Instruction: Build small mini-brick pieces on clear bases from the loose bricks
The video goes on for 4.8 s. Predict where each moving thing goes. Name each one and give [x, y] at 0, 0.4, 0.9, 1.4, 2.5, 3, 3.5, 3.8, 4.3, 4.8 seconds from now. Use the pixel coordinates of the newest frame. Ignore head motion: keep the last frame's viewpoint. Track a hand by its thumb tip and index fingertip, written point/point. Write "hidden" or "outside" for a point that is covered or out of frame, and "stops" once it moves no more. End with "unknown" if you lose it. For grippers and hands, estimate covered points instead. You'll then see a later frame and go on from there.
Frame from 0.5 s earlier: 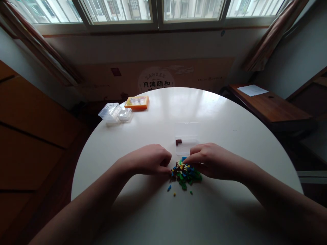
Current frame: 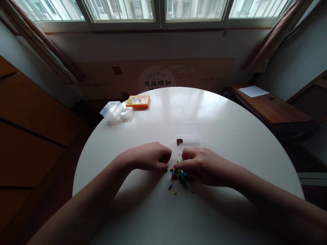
small brown mini-brick: hidden hidden [171, 167] [171, 167] [171, 167] [172, 167] [171, 163] [169, 156] [171, 154] [182, 154]
left hand: [165, 166]/[163, 166] [163, 165]/[169, 167] [163, 170]/[167, 172] [168, 163]/[166, 162] [167, 163]/[167, 162] [168, 169]/[164, 164] [171, 162]/[168, 160] [167, 156]/[171, 157] [168, 156]/[170, 157] [187, 158]/[183, 156]
right hand: [186, 171]/[175, 172] [183, 175]/[173, 174] [182, 167]/[175, 168] [183, 164]/[176, 163] [199, 146]/[188, 146] [202, 152]/[191, 154] [199, 151]/[192, 149] [196, 149]/[191, 150] [197, 151]/[191, 152] [187, 160]/[182, 155]

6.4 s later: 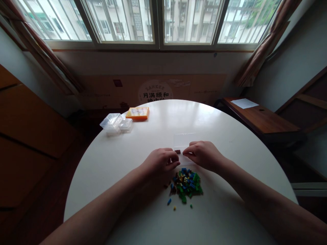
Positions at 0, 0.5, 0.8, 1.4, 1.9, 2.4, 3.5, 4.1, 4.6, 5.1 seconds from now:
left hand: [178, 163]/[176, 165] [177, 163]/[176, 165] [177, 164]/[176, 164] [175, 161]/[175, 155] [176, 177]/[180, 179] [175, 179]/[182, 182] [176, 184]/[188, 181] [178, 179]/[189, 178] [178, 170]/[184, 170] [180, 168]/[184, 170]
right hand: [187, 154]/[184, 157] [189, 156]/[183, 157] [189, 156]/[181, 155] [196, 155]/[186, 155] [198, 177]/[194, 182] [202, 178]/[196, 183] [202, 186]/[192, 187] [199, 177]/[188, 179] [196, 173]/[189, 175] [191, 175]/[190, 175]

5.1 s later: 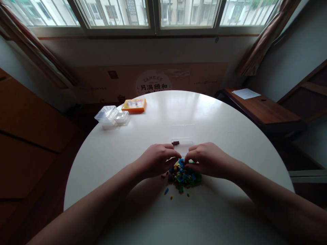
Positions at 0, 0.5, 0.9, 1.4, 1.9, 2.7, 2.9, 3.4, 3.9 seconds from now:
small brown mini-brick: [184, 165] [185, 155] [183, 154] [182, 152] [183, 145] [177, 143] stops
left hand: [176, 160]/[181, 161] [179, 156]/[182, 153] [180, 159]/[184, 155] [178, 155]/[179, 150] [173, 152]/[175, 151] [174, 157]/[173, 155] [174, 156]/[173, 154] [174, 156]/[175, 153] [169, 164]/[173, 166]
right hand: [188, 166]/[187, 166] [188, 158]/[184, 157] [185, 157]/[180, 155] [184, 154]/[181, 154] [185, 145]/[184, 146] [187, 144]/[179, 144] [187, 143]/[178, 143] [189, 144]/[182, 145] [188, 164]/[183, 166]

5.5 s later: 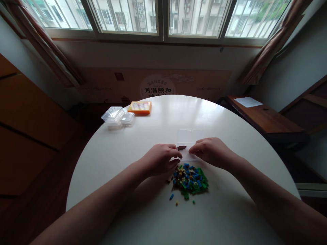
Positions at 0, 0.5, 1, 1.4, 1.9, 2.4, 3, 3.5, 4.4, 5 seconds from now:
small brown mini-brick: [190, 152] [190, 152] [187, 148] stops
small brown mini-brick: hidden hidden hidden hidden hidden hidden hidden hidden [189, 167] [193, 151]
left hand: [178, 161]/[182, 161] [177, 162]/[182, 162] [177, 162]/[182, 162] [177, 163]/[182, 161] [176, 161]/[180, 160] [174, 168]/[179, 169] [173, 167]/[177, 168] [171, 166]/[175, 167] [169, 159]/[180, 158] [171, 160]/[182, 161]
right hand: [194, 152]/[190, 155] [192, 151]/[190, 154] [192, 150]/[187, 151] [192, 149]/[186, 148] [199, 159]/[191, 158] [192, 168]/[187, 170] [193, 169]/[188, 171] [194, 169]/[189, 170] [194, 168]/[188, 169] [195, 153]/[191, 154]

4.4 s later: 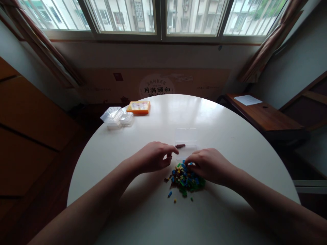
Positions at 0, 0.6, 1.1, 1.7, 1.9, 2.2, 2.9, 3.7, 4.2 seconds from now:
small brown mini-brick: [186, 165] [191, 150] [188, 148] [185, 146] stops
small brown mini-brick: [170, 157] hidden hidden hidden hidden hidden [177, 150] [186, 149] [185, 149]
left hand: [167, 158]/[178, 157] [169, 159]/[180, 160] [171, 160]/[179, 160] [170, 160]/[179, 161] [170, 160]/[179, 160] [170, 159]/[179, 161] [178, 156]/[176, 150] [176, 155]/[176, 153] [175, 161]/[178, 160]
right hand: [192, 166]/[186, 167] [193, 152]/[189, 153] [193, 147]/[188, 148] [192, 148]/[185, 147] [193, 147]/[186, 146] [192, 148]/[186, 147] [187, 152]/[182, 151] [191, 149]/[189, 150] [192, 149]/[186, 151]

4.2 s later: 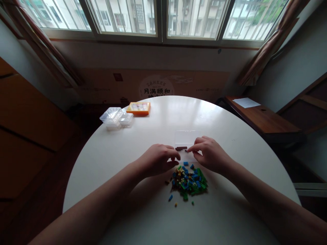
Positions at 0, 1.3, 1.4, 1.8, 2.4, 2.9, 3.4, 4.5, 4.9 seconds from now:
left hand: [176, 163]/[179, 163] [175, 161]/[179, 164] [175, 161]/[179, 163] [175, 162]/[179, 164] [171, 172]/[168, 174] [173, 172]/[178, 174] [173, 173]/[181, 176] [173, 172]/[178, 175] [185, 155]/[182, 156]
right hand: [193, 151]/[187, 153] [192, 151]/[184, 151] [192, 151]/[183, 151] [197, 147]/[188, 147] [198, 172]/[190, 175] [186, 174]/[181, 174] [187, 174]/[183, 176] [188, 165]/[183, 164] [191, 159]/[187, 155]

